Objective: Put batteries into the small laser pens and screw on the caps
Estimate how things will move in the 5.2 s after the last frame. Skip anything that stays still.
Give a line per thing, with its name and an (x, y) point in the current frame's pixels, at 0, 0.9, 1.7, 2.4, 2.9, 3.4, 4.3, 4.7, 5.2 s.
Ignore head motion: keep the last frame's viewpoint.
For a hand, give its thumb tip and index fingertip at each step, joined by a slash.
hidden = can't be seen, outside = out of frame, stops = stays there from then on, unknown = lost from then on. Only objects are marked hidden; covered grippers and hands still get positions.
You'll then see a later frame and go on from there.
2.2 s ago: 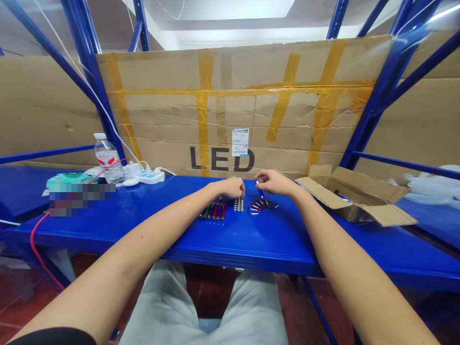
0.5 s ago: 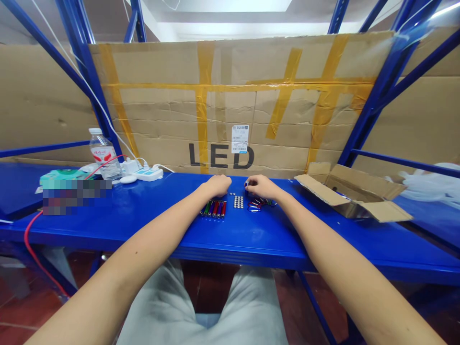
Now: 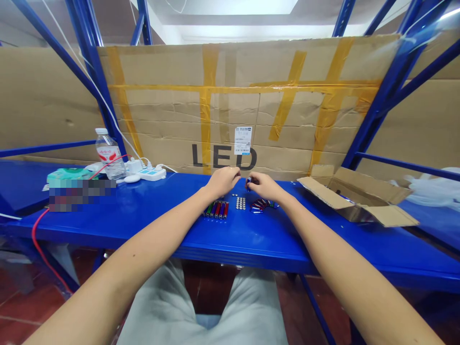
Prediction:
silver button battery: (239, 173) (234, 185) (248, 175) hidden hidden hidden hidden hidden hidden
silver button battery: (233, 195) (233, 195) (233, 195) (233, 195) (233, 195) (234, 194) (249, 181) hidden hidden
left hand: (238, 177)/(238, 177) (234, 186)/(236, 187) (242, 186)/(257, 178) (244, 189)/(259, 178) (232, 187)/(236, 189) (233, 194)/(234, 196) (247, 184)/(251, 183) (235, 190)/(239, 190) (233, 194)/(235, 196)

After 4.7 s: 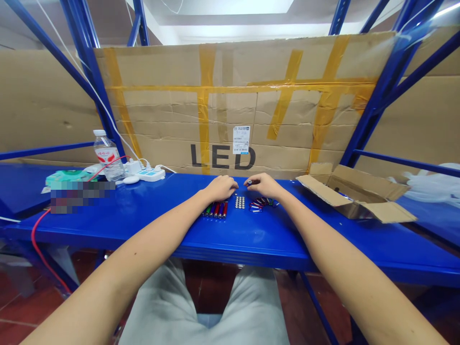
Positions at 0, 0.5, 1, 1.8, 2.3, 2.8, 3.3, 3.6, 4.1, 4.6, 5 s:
blue laser pen: (253, 182) (252, 183) (249, 184) (249, 185) (246, 182) (245, 180) (246, 177) stops
silver button battery: (236, 195) (235, 193) (244, 181) hidden hidden hidden hidden hidden hidden hidden hidden
silver pen cap with keychain: hidden hidden hidden (223, 191) (238, 179) (240, 179) (239, 175) stops
left hand: (235, 189)/(238, 190) (233, 193)/(234, 195) (244, 184)/(244, 184) (222, 194)/(223, 195) (239, 181)/(240, 183) (240, 179)/(239, 181) stops
right hand: (249, 188)/(244, 187) (249, 190)/(244, 188) (245, 191)/(242, 191) (246, 190)/(242, 189) (243, 186)/(237, 185) (244, 177)/(245, 182) (244, 179)/(246, 177) (244, 177)/(241, 182) (243, 180)/(244, 183) (243, 182)/(246, 180) (241, 180)/(240, 182)

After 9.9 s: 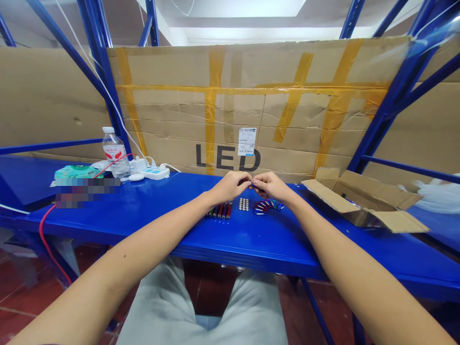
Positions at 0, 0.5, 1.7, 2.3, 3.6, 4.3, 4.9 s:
blue laser pen: (252, 183) (253, 182) (254, 182) (249, 185) (240, 178) (240, 177) (247, 180)
left hand: (250, 183)/(253, 185) (250, 182)/(252, 184) (255, 195)/(254, 174) (251, 197)/(252, 176) (247, 177)/(245, 180) (247, 178)/(245, 182) (245, 184)/(245, 182)
right hand: (248, 182)/(252, 189) (249, 181)/(255, 189) (248, 174)/(249, 179) (244, 174)/(245, 181) (244, 182)/(250, 186) (246, 180)/(252, 180) (250, 182)/(251, 186)

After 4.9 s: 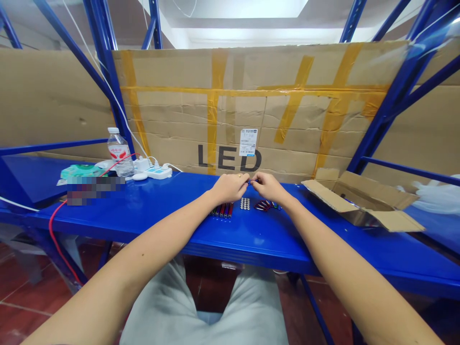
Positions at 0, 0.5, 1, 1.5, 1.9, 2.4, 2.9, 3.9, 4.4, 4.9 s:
left hand: (246, 184)/(246, 182) (247, 185)/(248, 181) (248, 186)/(253, 185) (246, 185)/(248, 181) (248, 181)/(247, 180) (253, 186)/(253, 182) (215, 152)/(238, 161) (218, 153)/(240, 165) stops

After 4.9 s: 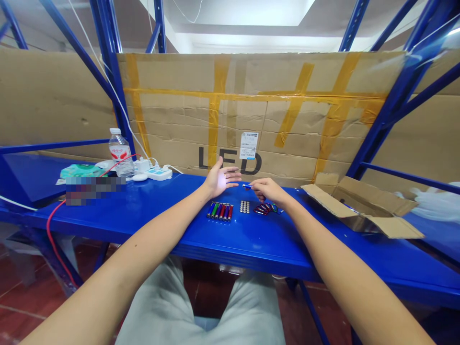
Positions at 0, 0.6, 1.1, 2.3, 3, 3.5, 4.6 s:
blue laser pen: (247, 185) (246, 187) (250, 184) (254, 180) (245, 185) (244, 195) (233, 209)
left hand: (220, 156)/(239, 167) (221, 157)/(239, 167) (220, 157)/(239, 167) (221, 158)/(238, 171) (245, 188)/(246, 186) (241, 196)/(242, 196) (230, 202)/(233, 203)
right hand: (250, 189)/(249, 191) (250, 190)/(248, 192) (251, 185)/(250, 190) (255, 180)/(255, 188) (247, 188)/(244, 189) (249, 198)/(246, 198) (237, 206)/(233, 209)

